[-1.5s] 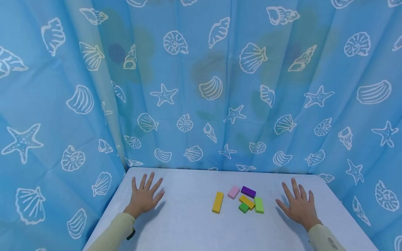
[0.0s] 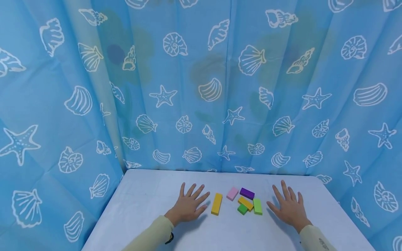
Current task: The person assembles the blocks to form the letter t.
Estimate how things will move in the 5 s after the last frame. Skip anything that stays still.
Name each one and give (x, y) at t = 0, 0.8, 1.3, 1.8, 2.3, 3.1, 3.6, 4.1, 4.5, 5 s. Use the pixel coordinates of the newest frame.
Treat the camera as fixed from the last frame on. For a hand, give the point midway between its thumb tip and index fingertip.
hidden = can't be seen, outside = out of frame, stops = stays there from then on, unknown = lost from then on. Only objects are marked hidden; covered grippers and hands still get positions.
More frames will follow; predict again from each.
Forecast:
long yellow block: (217, 204) (218, 203) (210, 204) (202, 204) (200, 205) (198, 205) stops
pink block: (232, 194) (232, 194) (232, 194) (232, 194) (232, 194) (232, 194) (232, 194) (228, 195) (225, 197) (222, 196)
left hand: (211, 197) (222, 202) (215, 204) (207, 204) (205, 204) stops
right hand: (271, 193) (265, 191) (259, 189) (249, 187) (243, 185) (234, 186) (231, 190) (230, 191) (226, 192) (224, 191)

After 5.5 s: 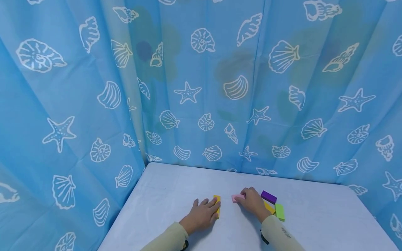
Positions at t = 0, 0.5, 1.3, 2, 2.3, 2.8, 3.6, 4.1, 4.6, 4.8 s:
pink block: (238, 198) (236, 198) (233, 197) (227, 194) (225, 193) (223, 191) (219, 190) (216, 190) (212, 190) (212, 190)
right hand: (239, 194) (239, 193) (239, 193) (233, 191) (231, 190) (229, 188) (226, 186) (222, 186) stops

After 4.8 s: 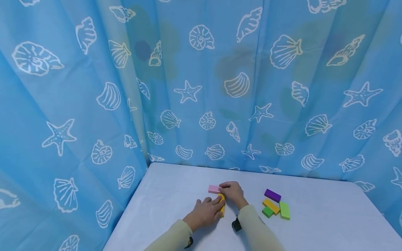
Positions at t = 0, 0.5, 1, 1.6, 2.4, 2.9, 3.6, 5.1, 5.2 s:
right hand: (222, 185) (221, 185) (222, 186) (223, 184) (229, 185) (235, 184) (248, 182) (276, 190) (276, 190)

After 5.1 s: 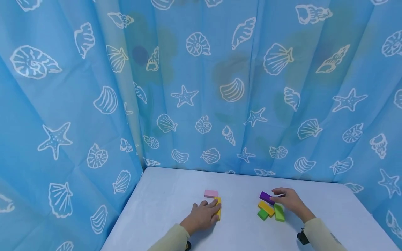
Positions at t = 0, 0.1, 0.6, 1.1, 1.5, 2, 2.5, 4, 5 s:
purple block: (267, 198) (267, 198) (266, 198) (266, 197) (266, 197) (265, 197) (263, 196) (248, 191) (239, 190)
right hand: (271, 193) (270, 192) (268, 194) (269, 194) (269, 194) (268, 193) (266, 192) (250, 188) (241, 187)

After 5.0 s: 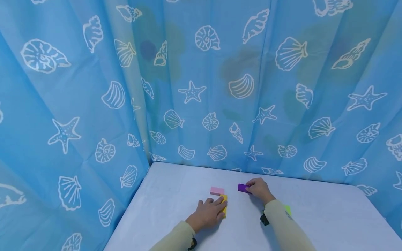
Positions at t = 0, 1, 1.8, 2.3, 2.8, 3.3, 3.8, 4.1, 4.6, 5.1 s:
purple block: (245, 188) (234, 190) (234, 190) (234, 192) stops
right hand: (248, 185) (237, 186) stops

